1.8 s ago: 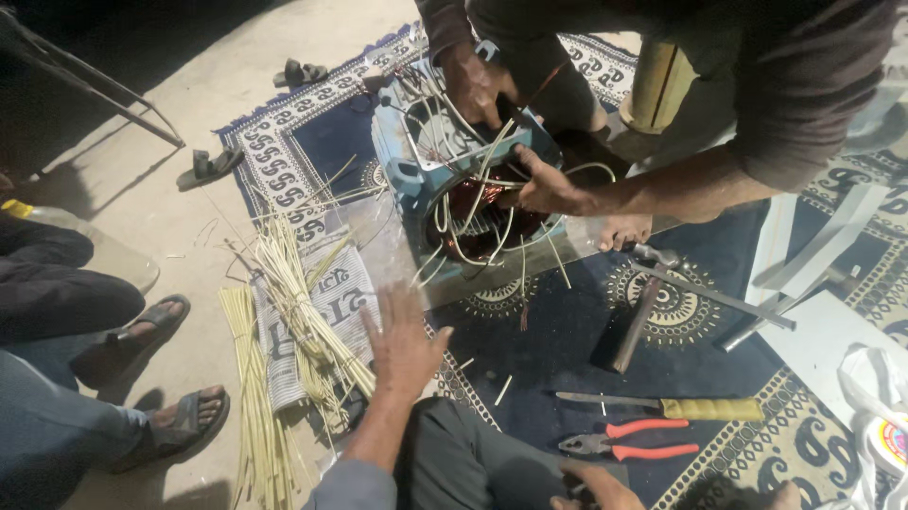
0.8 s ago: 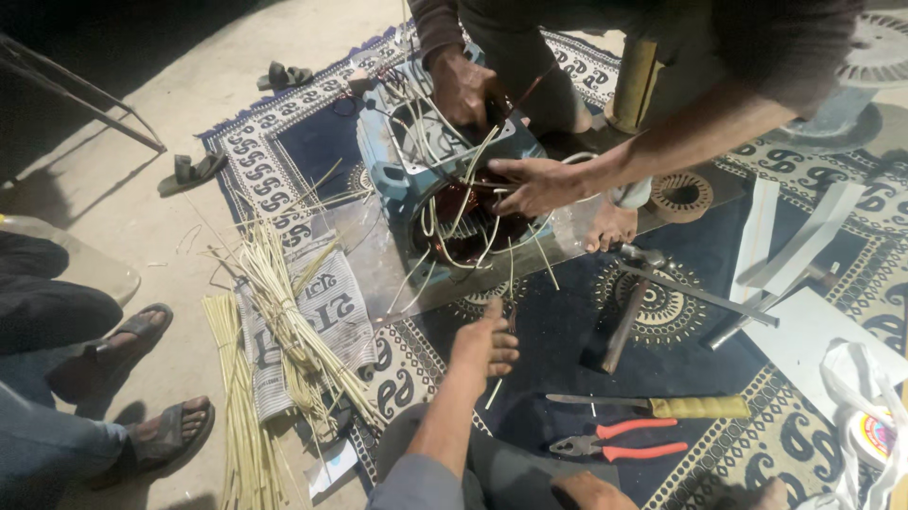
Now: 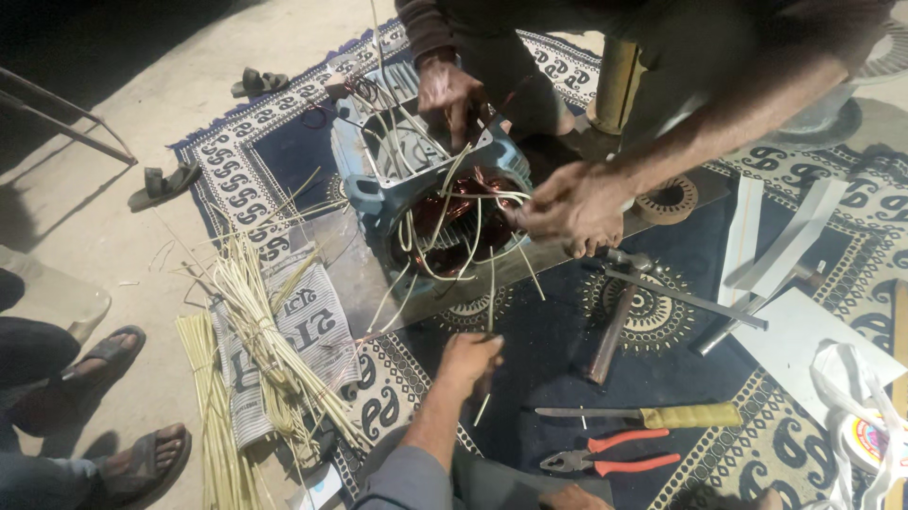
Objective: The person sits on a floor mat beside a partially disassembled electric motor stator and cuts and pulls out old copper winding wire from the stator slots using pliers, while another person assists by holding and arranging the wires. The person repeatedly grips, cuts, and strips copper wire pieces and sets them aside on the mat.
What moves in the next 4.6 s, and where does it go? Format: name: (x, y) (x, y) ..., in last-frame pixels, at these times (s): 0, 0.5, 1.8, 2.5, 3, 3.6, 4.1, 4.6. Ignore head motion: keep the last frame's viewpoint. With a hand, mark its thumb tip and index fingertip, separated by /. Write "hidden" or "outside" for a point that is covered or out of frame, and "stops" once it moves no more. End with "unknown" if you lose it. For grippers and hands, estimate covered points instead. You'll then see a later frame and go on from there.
copper lead wire with long cream sleeve: (491, 306) (451, 305) (472, 316) stops
left hand: (507, 332)/(501, 341) (431, 322)/(434, 312) (528, 374)/(522, 362) (552, 348)/(556, 359) (544, 313)/(554, 326) (552, 291)/(558, 296) (536, 312)/(537, 316) (542, 332)/(541, 330)
right hand: (531, 495)/(512, 477) (531, 501)/(516, 478) outside/(541, 497) outside/(557, 478) outside/(554, 485) (559, 501)/(564, 467) (559, 494)/(561, 462) (562, 488)/(565, 460)

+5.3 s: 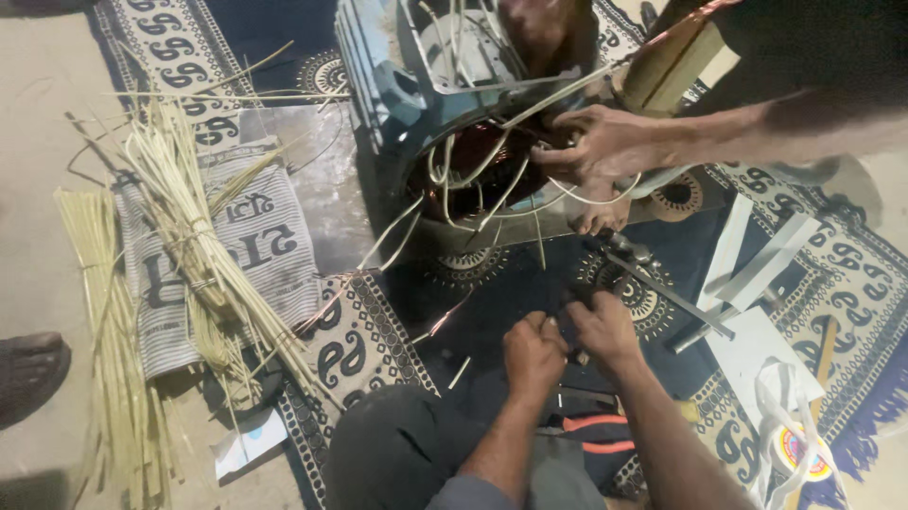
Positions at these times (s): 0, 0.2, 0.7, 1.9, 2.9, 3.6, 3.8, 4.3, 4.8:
left hand: (552, 319)/(556, 333) (550, 317)/(554, 321) (520, 297)/(532, 309) (562, 253)/(569, 257) (536, 300)/(544, 302) (545, 331)/(555, 326) (545, 339)/(554, 323) (542, 275)/(539, 296) (561, 247)/(565, 254)
right hand: (565, 297)/(575, 306) (543, 291)/(539, 277) (540, 276)/(539, 274) (542, 386)/(551, 375) (547, 364)/(546, 353) (539, 277)/(531, 277) (539, 279)/(533, 292) (547, 297)/(549, 290) (553, 320)/(553, 316)

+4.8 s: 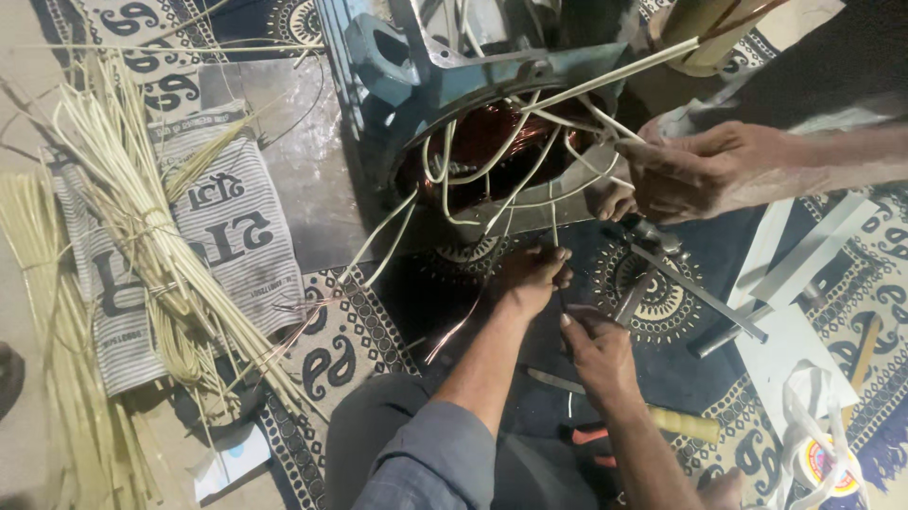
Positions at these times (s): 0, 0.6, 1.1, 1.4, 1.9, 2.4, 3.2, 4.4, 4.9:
red-handled pliers: (590, 443) (590, 443) (590, 443) (590, 443) (590, 443) (590, 443) hidden (590, 408) (572, 404)
copper lead wire with short cream sleeve: (555, 234) (547, 248) (535, 244) (535, 244) (542, 242) (547, 240) stops
left hand: (579, 237)/(582, 244) (550, 265)/(554, 269) (524, 309)/(530, 306) (527, 324)/(534, 331) (548, 260)/(560, 263) (556, 293)/(567, 297) (555, 299)/(564, 309) (559, 303)/(561, 296) (561, 303)/(562, 296)
right hand: (565, 317)/(565, 311) (543, 410)/(545, 400) (530, 421)/(534, 415) (528, 428)/(535, 418) (529, 423)/(532, 410) (541, 411)/(543, 393) (579, 430)/(575, 405) (592, 442)/(592, 426) (565, 440)/(567, 437)

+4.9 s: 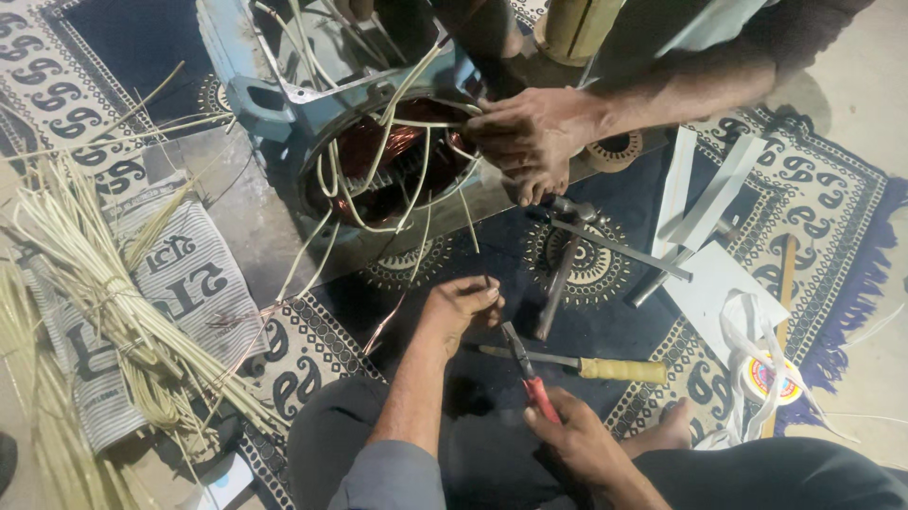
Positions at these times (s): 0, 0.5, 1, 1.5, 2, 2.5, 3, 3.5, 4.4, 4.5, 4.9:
red-handled pliers: (531, 378) (527, 371) (525, 370) (523, 371) (522, 369) (513, 364) (512, 361) (545, 377) (524, 343) (530, 344) (498, 341)
left hand: (497, 288)/(498, 281) (499, 293)/(498, 286) (498, 294)/(498, 287) (498, 294)/(498, 288) (502, 304)/(496, 289) (504, 314)/(485, 285) (494, 308)/(472, 276) (544, 374)/(553, 342) (539, 336)/(514, 312) (546, 337)/(513, 313) (523, 335)/(499, 314)
right hand: (529, 413)/(535, 411) (527, 400)/(535, 395) (525, 400)/(535, 393) (523, 397)/(539, 387) (514, 384)/(522, 384) (508, 380)/(515, 402) (505, 377)/(509, 391) (539, 391)/(538, 410) (516, 331)/(517, 323) (516, 328)/(518, 322) (481, 364)/(510, 307)

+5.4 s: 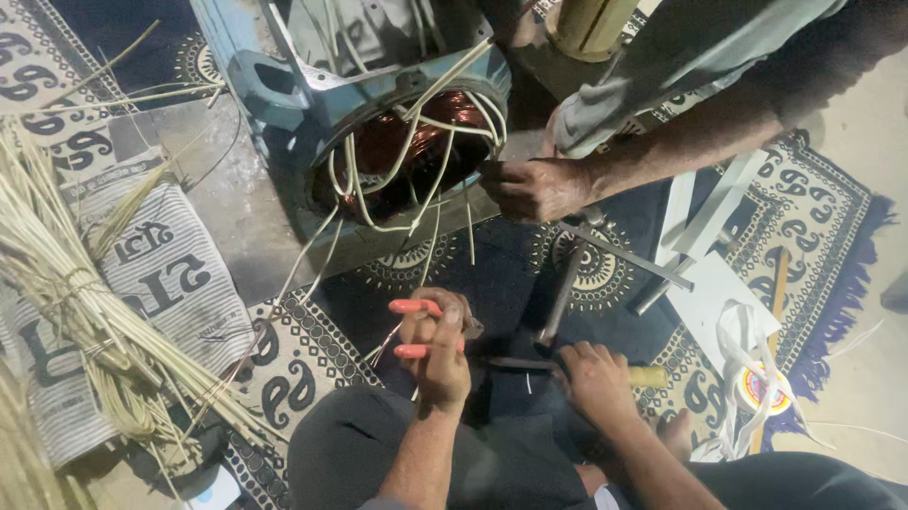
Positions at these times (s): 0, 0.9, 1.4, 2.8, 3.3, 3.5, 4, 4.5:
red-handled pliers: (426, 327) (559, 364) (577, 370) (589, 383) (608, 374) (600, 382) (563, 371) (560, 393)
knife with yellow wrapped handle: (589, 371) (609, 279) (600, 287) (615, 255) (596, 238) (596, 265) (605, 310) (615, 357)
left hand: (452, 313)/(453, 310) (588, 367)/(555, 339) (593, 385)/(563, 353) (596, 388)/(587, 360) (607, 396)/(590, 371) (604, 400)/(587, 370) (583, 369)/(557, 338) (571, 392)/(569, 336)
right hand: (556, 378)/(565, 360) (547, 314)/(527, 287) (550, 308)/(533, 291) (561, 298)/(556, 291) (544, 288)/(518, 275) (550, 310)/(534, 295) (599, 378)/(603, 366) (563, 322)/(530, 341)

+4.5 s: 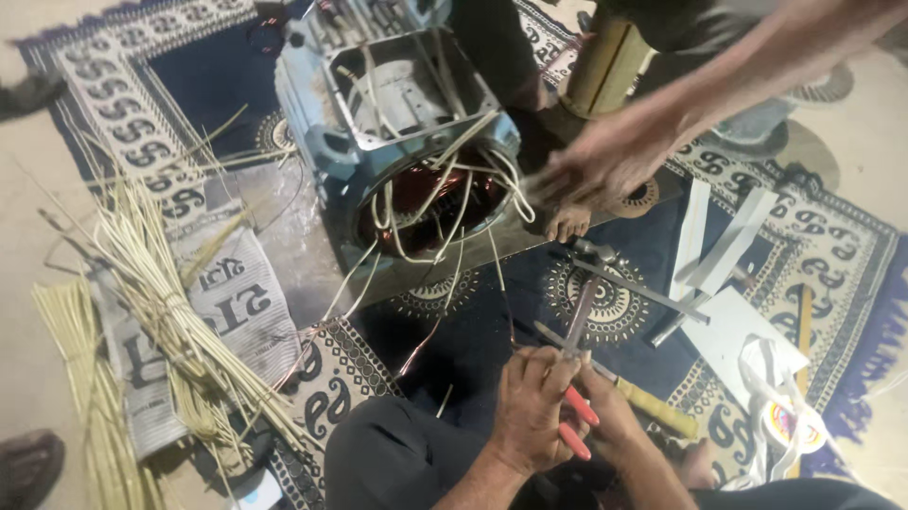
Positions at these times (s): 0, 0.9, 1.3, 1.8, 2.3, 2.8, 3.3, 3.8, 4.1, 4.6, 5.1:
red-handled pliers: (572, 414) (542, 402) (539, 397) (540, 401) (542, 367) (551, 408) (548, 405) (551, 430) (547, 424) (547, 409) (549, 396)
left hand: (584, 415)/(578, 359) (491, 313)/(485, 310) (507, 315)/(507, 322) (510, 325)/(511, 332) (516, 323)/(516, 327) (523, 324)/(525, 328) (521, 321)/(523, 330) (526, 329)/(525, 326) stops
right hand: (581, 355)/(551, 374) (529, 412)/(526, 416) (532, 437)/(546, 416) (534, 444)/(549, 424) (532, 388)/(537, 367) (526, 360)/(523, 351) (534, 362)/(531, 351) (519, 352)/(533, 355) (526, 350)/(521, 355) (541, 363)/(539, 361) (545, 450)/(560, 415)

